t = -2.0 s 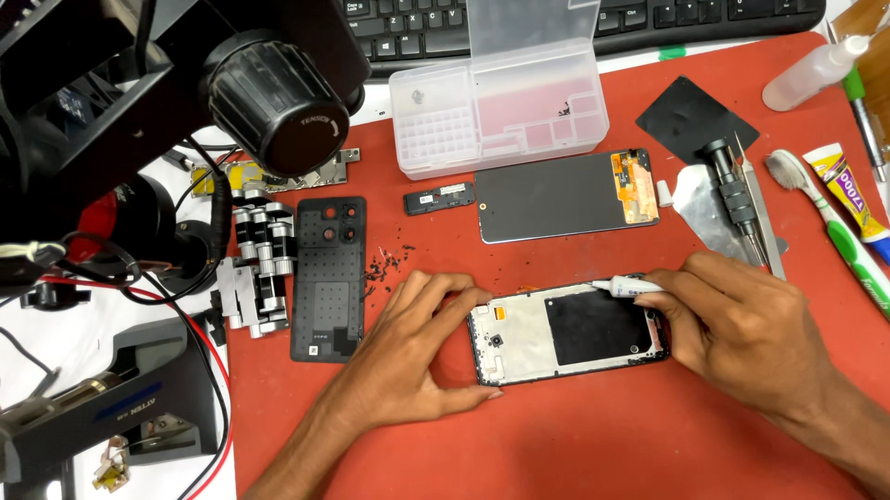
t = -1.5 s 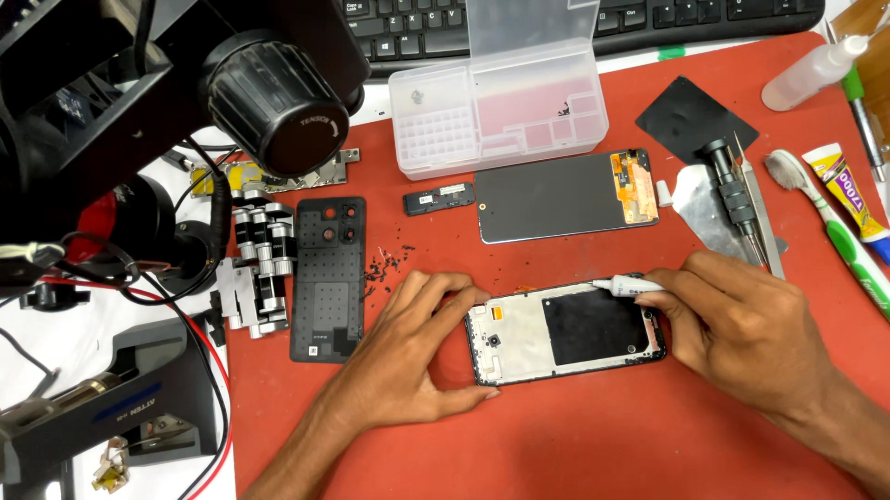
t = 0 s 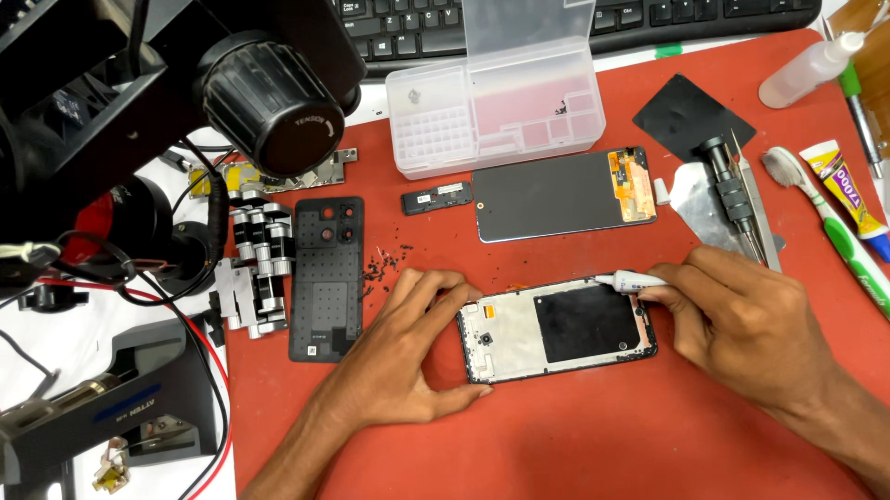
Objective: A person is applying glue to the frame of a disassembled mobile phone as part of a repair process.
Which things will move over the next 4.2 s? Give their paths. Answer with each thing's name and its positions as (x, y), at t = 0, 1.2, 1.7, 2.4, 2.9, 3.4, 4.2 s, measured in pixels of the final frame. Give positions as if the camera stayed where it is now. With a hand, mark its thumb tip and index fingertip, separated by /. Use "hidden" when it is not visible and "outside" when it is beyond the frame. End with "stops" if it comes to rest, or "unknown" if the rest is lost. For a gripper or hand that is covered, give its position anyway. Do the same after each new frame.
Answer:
white and red glue tube: (656, 285) (660, 284) (661, 281) (664, 280) (675, 274) (668, 279) (669, 280)
right hand: (659, 276)/(655, 279) (658, 277)/(658, 279) (659, 276)/(659, 277) (661, 276)/(663, 276) (673, 266)/(676, 268) (675, 270)/(661, 275) (670, 273)/(668, 276)

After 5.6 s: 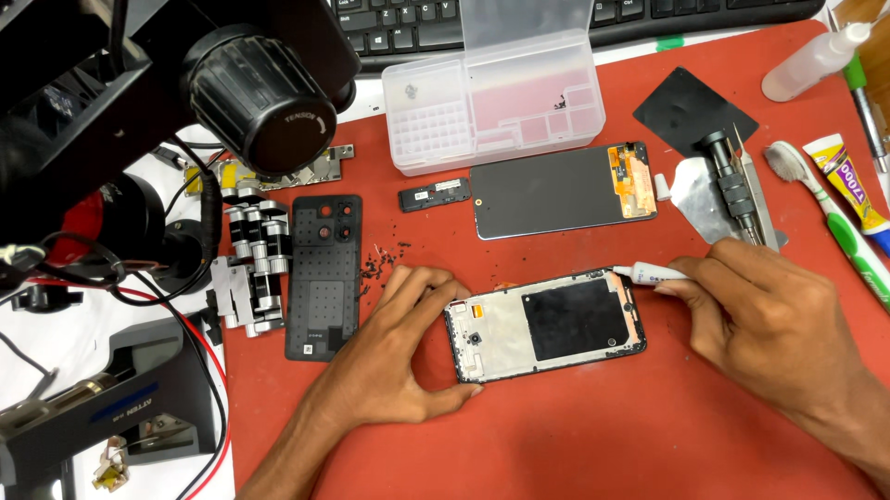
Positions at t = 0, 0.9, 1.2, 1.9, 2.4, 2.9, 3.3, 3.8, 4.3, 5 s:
white and red glue tube: (674, 278) (679, 282) (679, 283) (680, 286) (681, 294) (683, 295) (686, 299) (685, 300) (690, 308) (811, 211)
right hand: (673, 273)/(679, 275) (679, 278)/(685, 282) (682, 278)/(685, 284) (676, 284)/(689, 289) (673, 285)/(692, 294) (673, 288)/(693, 299) (679, 291)/(684, 292) (674, 291)/(684, 295) (676, 295)/(689, 301) (807, 207)/(794, 204)

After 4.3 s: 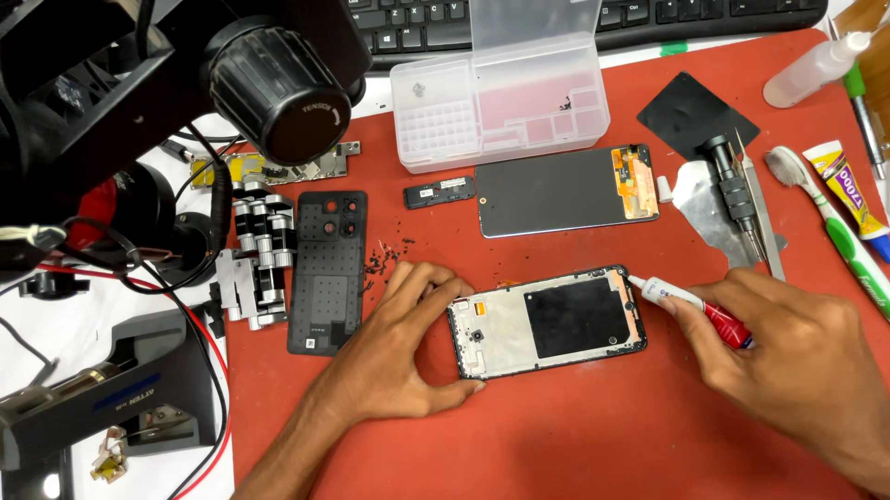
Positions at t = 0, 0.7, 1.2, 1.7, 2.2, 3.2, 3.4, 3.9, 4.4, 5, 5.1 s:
phone frame with black and silver interior: (548, 324) (547, 323) (561, 328) (584, 354) stops
white and red glue tube: (691, 307) (811, 215) (799, 191) (692, 270) (700, 261) (696, 269) stops
left hand: (480, 386)/(475, 294) (482, 386)/(475, 292) (509, 405)/(474, 299) (599, 443)/(495, 381) (523, 459)/(502, 365) (484, 367)/(461, 381) (515, 404)/(502, 341) (592, 470)/(605, 455) (588, 476)/(593, 481) (492, 393)/(468, 408) (503, 393)/(452, 425)
right hand: (677, 295)/(690, 300) (806, 211)/(794, 208) (791, 191)/(783, 184) (653, 281)/(650, 252) (658, 272)/(663, 243) (659, 284)/(660, 260) (652, 287)/(655, 268) (654, 285)/(653, 260) (655, 289)/(654, 258) (655, 281)/(659, 266) (655, 283)/(660, 268)

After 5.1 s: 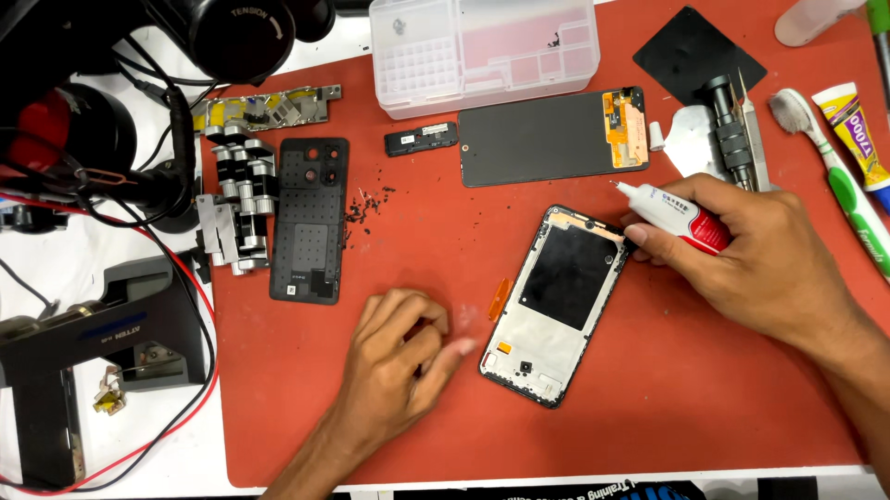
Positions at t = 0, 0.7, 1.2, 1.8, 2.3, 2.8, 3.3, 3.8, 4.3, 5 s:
phone frame with black and silver interior: (555, 306) (555, 308) (561, 325) stops
white and red glue tube: (680, 218) (680, 201) (644, 194) (584, 203) (559, 234) (557, 233) (557, 235) (558, 236) stops
left hand: (472, 338)/(421, 367) (517, 397)/(502, 321) (559, 434)/(527, 352) (489, 289)/(477, 235) (452, 276)/(494, 240) stops
right hand: (637, 232)/(644, 218) (643, 216)/(631, 205) (609, 214)/(599, 211) (578, 217)/(564, 201) (549, 233)/(553, 222) (552, 232)/(550, 217) (550, 235)/(554, 220) (547, 240)/(558, 227) (551, 241)/(555, 230) (556, 241)/(564, 231)

